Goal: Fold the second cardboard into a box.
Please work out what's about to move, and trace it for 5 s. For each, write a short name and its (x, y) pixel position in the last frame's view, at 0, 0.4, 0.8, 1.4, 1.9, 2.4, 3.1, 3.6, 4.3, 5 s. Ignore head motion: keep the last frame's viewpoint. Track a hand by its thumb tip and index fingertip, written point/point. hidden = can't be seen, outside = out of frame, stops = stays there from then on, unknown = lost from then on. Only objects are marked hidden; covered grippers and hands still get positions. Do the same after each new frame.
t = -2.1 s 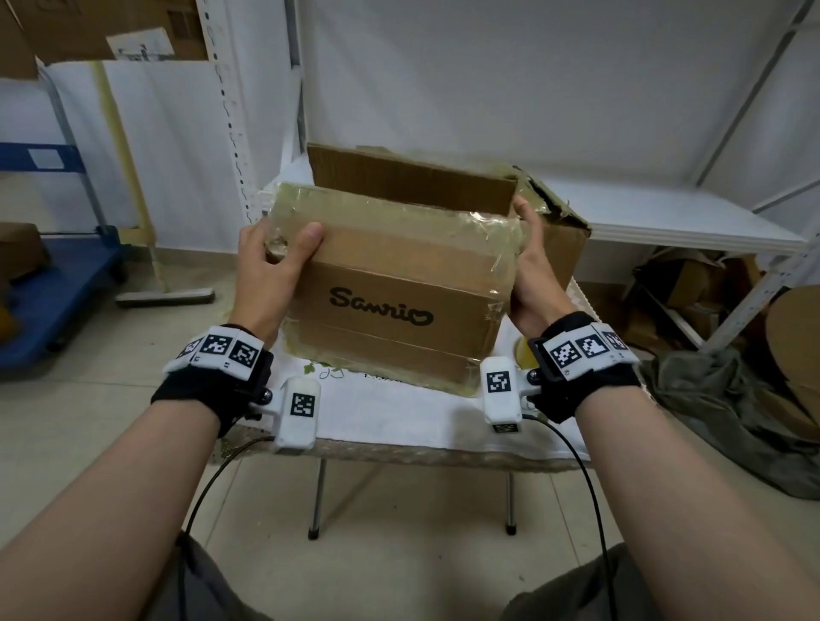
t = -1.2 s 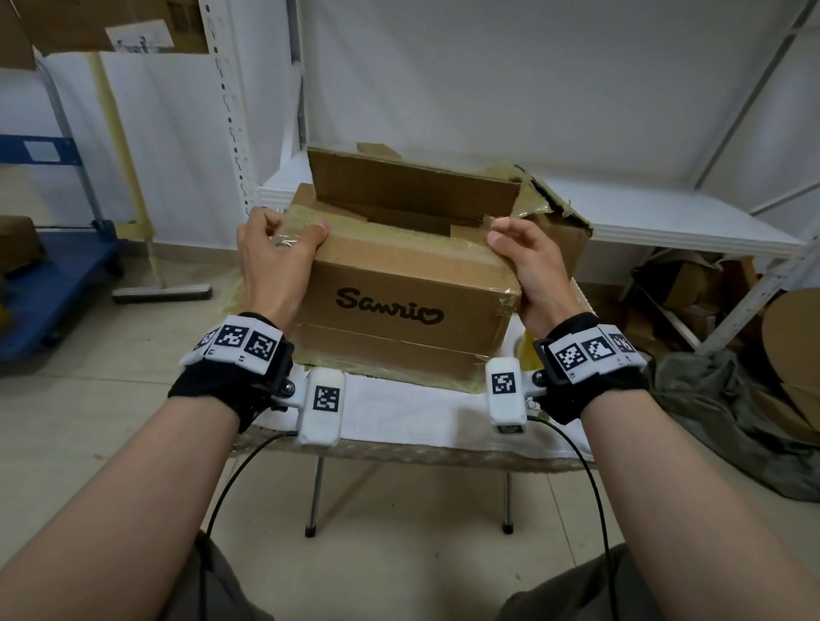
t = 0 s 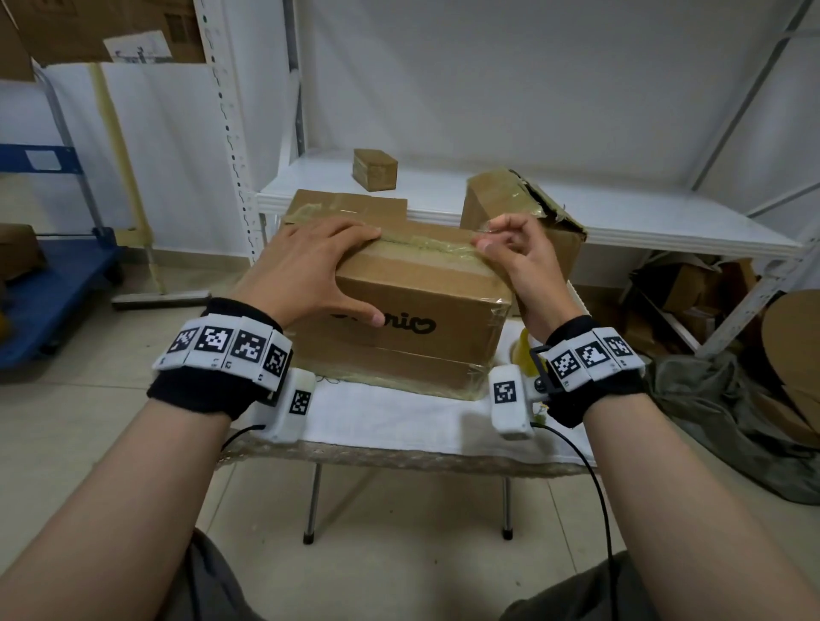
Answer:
brown Sanrio cardboard box: (397, 305) (395, 306) (392, 302) (378, 242) (396, 199) (405, 249) (405, 300) (399, 308) (395, 313) (392, 310)
left hand: (388, 321)/(378, 229) (385, 319)/(373, 234) (381, 314)/(365, 226) (362, 278)/(335, 185) (365, 278)/(335, 170) (314, 218)/(384, 233) (374, 239)/(379, 207) (318, 266)/(335, 255) (392, 312)/(378, 285) (385, 357)/(382, 338)
right hand: (482, 246)/(488, 228) (511, 254)/(485, 282) (486, 251)/(459, 286) (481, 225)/(463, 215) (483, 207)/(484, 183) (417, 247)/(398, 219) (363, 364)/(357, 333) (480, 281)/(444, 269) (440, 316)/(439, 279) (424, 243)/(424, 195)

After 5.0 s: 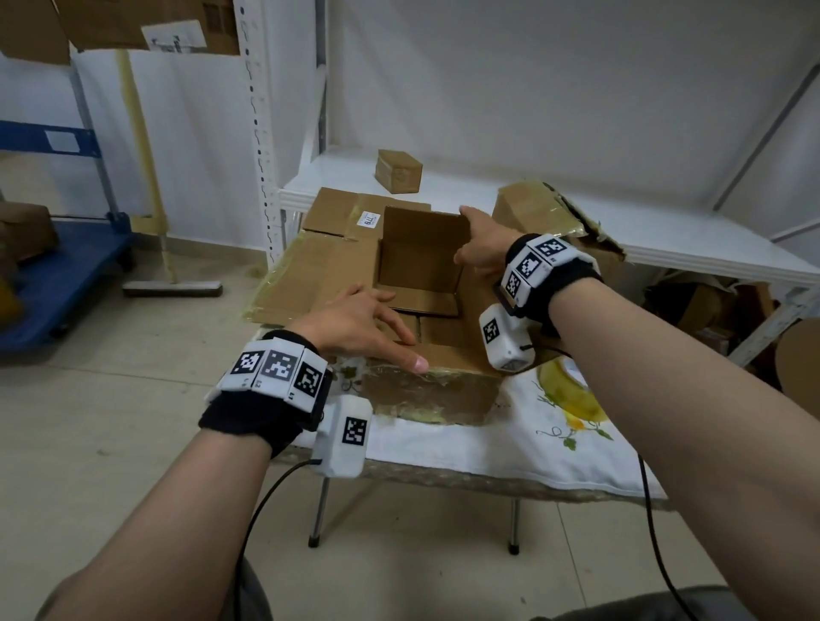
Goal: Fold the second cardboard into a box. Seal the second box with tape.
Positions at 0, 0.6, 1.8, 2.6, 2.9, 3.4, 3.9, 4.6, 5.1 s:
brown Sanrio cardboard box: (425, 323) (425, 329) (443, 336) (439, 326) (454, 328) (471, 349) (477, 355) (479, 354) (477, 364)
yellow packing tape roll: (573, 387) (573, 387) (573, 387) (573, 387) (573, 387) (573, 387) (599, 390) (610, 307) (550, 312)
left hand: (424, 374)/(415, 351) (379, 237)/(374, 224) (437, 332)/(421, 293) (421, 299)/(403, 334) (431, 299)/(422, 337) (480, 342)/(495, 313) (479, 361)/(492, 321) (486, 364)/(494, 326) (488, 316)/(449, 245)
right hand: (459, 254)/(460, 204) (442, 301)/(429, 271) (498, 266)/(483, 230) (459, 306)/(458, 316) (476, 309)/(475, 314) (492, 330)/(492, 339) (579, 401)/(572, 379) (583, 282)/(580, 293) (510, 311)/(491, 287)

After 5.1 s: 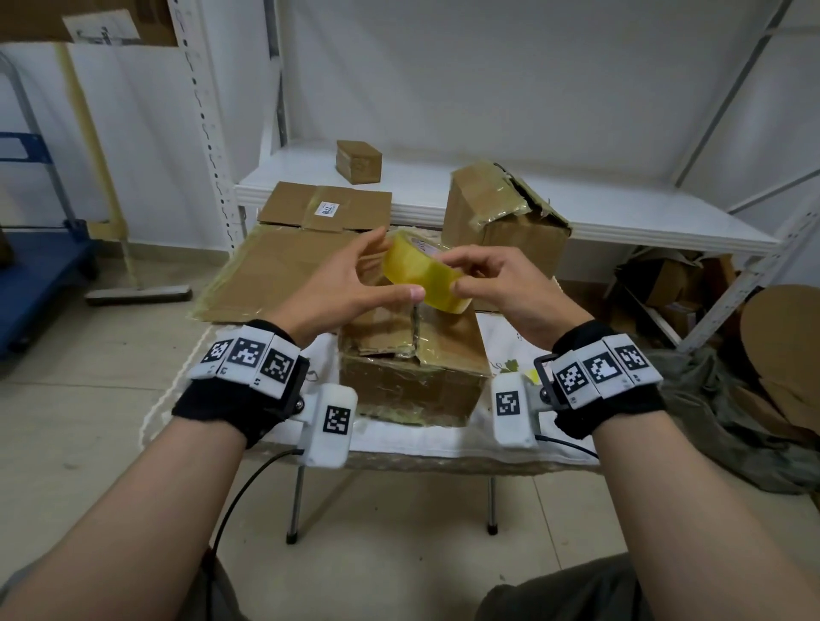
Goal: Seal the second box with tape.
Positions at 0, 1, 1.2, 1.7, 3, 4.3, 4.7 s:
yellow packing tape roll: (425, 271) (415, 264) (413, 271) (417, 274) (431, 269) (499, 225) (514, 181)
left hand: (422, 294)/(388, 227) (390, 255)/(388, 241) (383, 258)/(383, 252) (378, 251)/(379, 251) (360, 245)/(347, 240) (375, 152)/(341, 126) (421, 116)/(396, 86)
right hand: (449, 288)/(429, 265) (434, 288)/(419, 259) (431, 298)/(416, 268) (425, 309)/(423, 280) (429, 288)/(425, 258) (431, 220)/(457, 249) (450, 180)/(434, 226)

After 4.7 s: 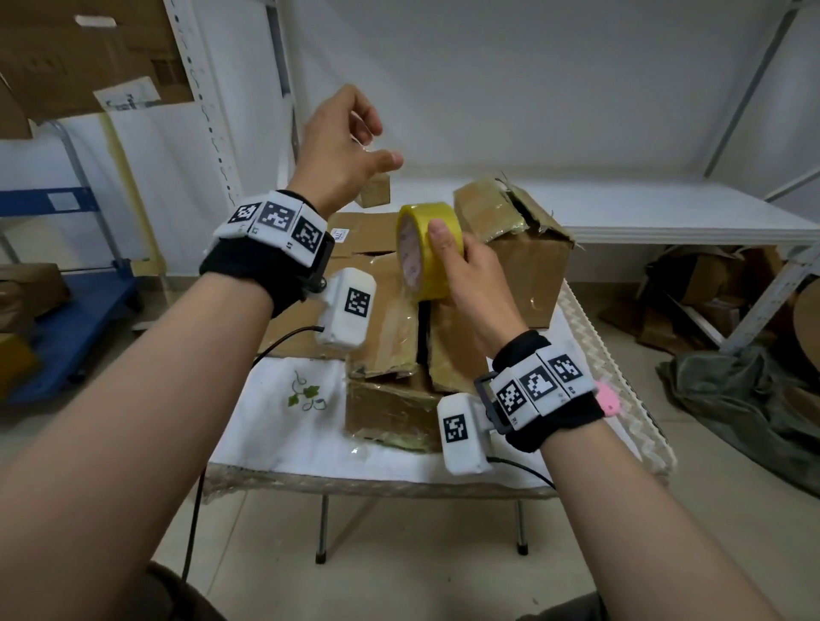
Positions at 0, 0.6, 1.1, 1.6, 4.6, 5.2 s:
yellow packing tape roll: (429, 251) (422, 270) (427, 276) (414, 272) (417, 283) (413, 283)
left hand: (402, 153)/(375, 128) (422, 199)/(416, 173) (421, 233)/(423, 225) (412, 257)/(416, 256) (393, 282)/(398, 269) (404, 297)/(406, 289)
right hand: (429, 215)/(424, 255) (407, 312)/(405, 284) (423, 279)/(417, 272) (416, 279)/(409, 260) (401, 304)/(401, 310) (396, 322)/(397, 311)

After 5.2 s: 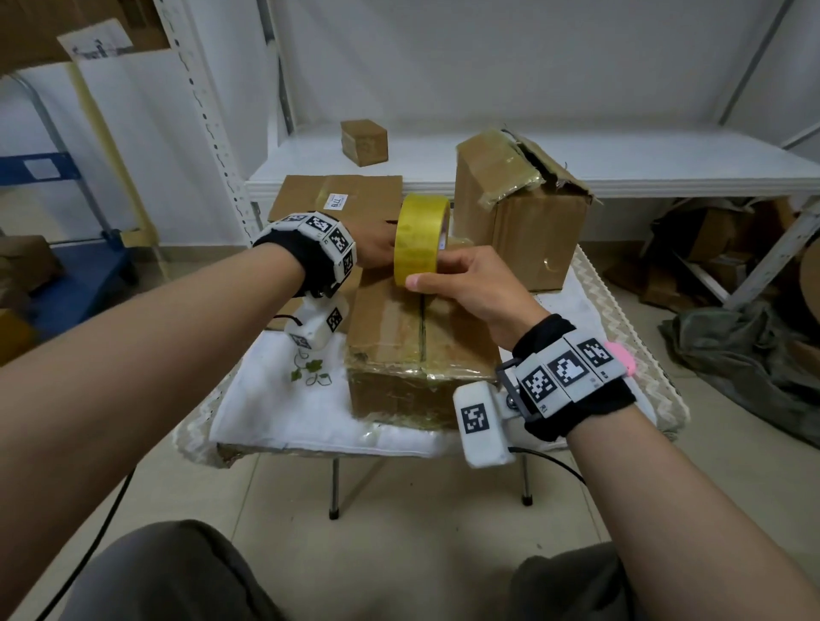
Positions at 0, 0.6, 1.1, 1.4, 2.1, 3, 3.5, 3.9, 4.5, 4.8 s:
brown Sanrio cardboard box: (420, 335) (420, 335) (420, 335) (420, 335) (420, 335) (430, 324) (410, 297) (397, 330) (412, 332) (413, 335)
yellow packing tape roll: (422, 241) (420, 248) (425, 253) (434, 251) (429, 266) (462, 241) (433, 206) (420, 240) (422, 244) (420, 237)
left hand: (410, 258)/(411, 249) (394, 248)/(398, 233) (401, 262)/(401, 247) (406, 254)/(399, 251) (401, 270)/(405, 251) (392, 280)/(383, 317) (359, 265)/(362, 285) (375, 303)/(374, 352) (382, 274)/(397, 255) (408, 300)/(389, 248)
right hand: (405, 282)/(405, 271) (407, 269)/(408, 260) (410, 283)/(407, 276) (415, 284)/(414, 270) (412, 285)/(411, 280) (447, 260)/(444, 258) (421, 238)/(414, 234) (426, 270)/(410, 260) (412, 270)/(408, 255) (416, 256)/(417, 248)

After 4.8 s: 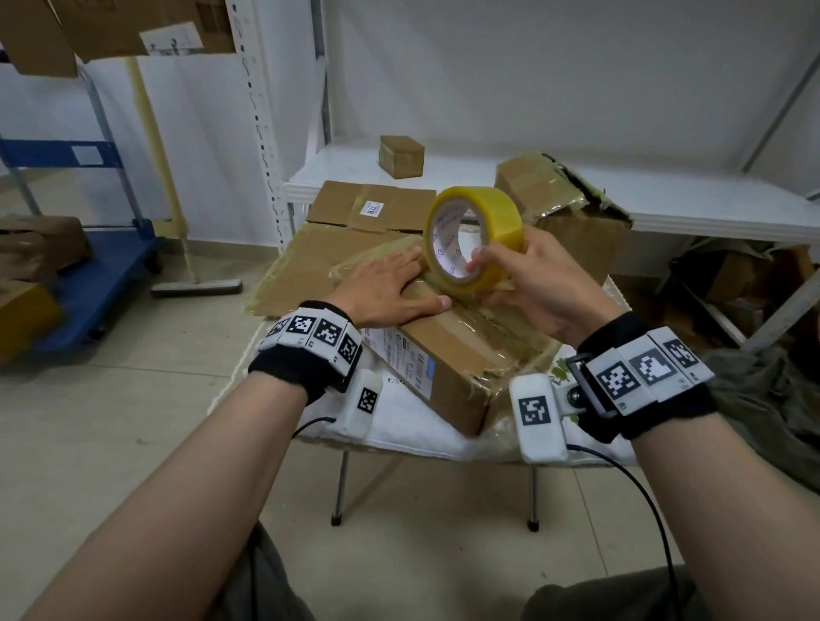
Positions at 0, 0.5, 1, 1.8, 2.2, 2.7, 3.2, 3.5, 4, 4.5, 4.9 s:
yellow packing tape roll: (473, 241) (475, 251) (486, 258) (508, 271) (500, 280) (510, 273) (511, 278) (538, 291) (539, 289) (534, 293) (537, 299)
left hand: (451, 302)/(431, 253) (453, 314)/(433, 257) (456, 321)/(452, 285) (460, 365)/(450, 281) (462, 365)/(457, 294) (477, 366)/(471, 298) (489, 375)/(477, 303) (486, 375)/(468, 289) (493, 380)/(495, 312) (518, 384)/(498, 331) (517, 382)/(494, 336)
right hand: (469, 258)/(467, 251) (474, 262)/(468, 254) (481, 267)/(487, 248) (501, 281)/(517, 239) (495, 287)/(512, 249) (497, 265)/(530, 251) (510, 282)/(533, 222) (545, 289)/(538, 233) (541, 263)/(542, 234) (528, 282)/(544, 223) (532, 316)/(570, 247)

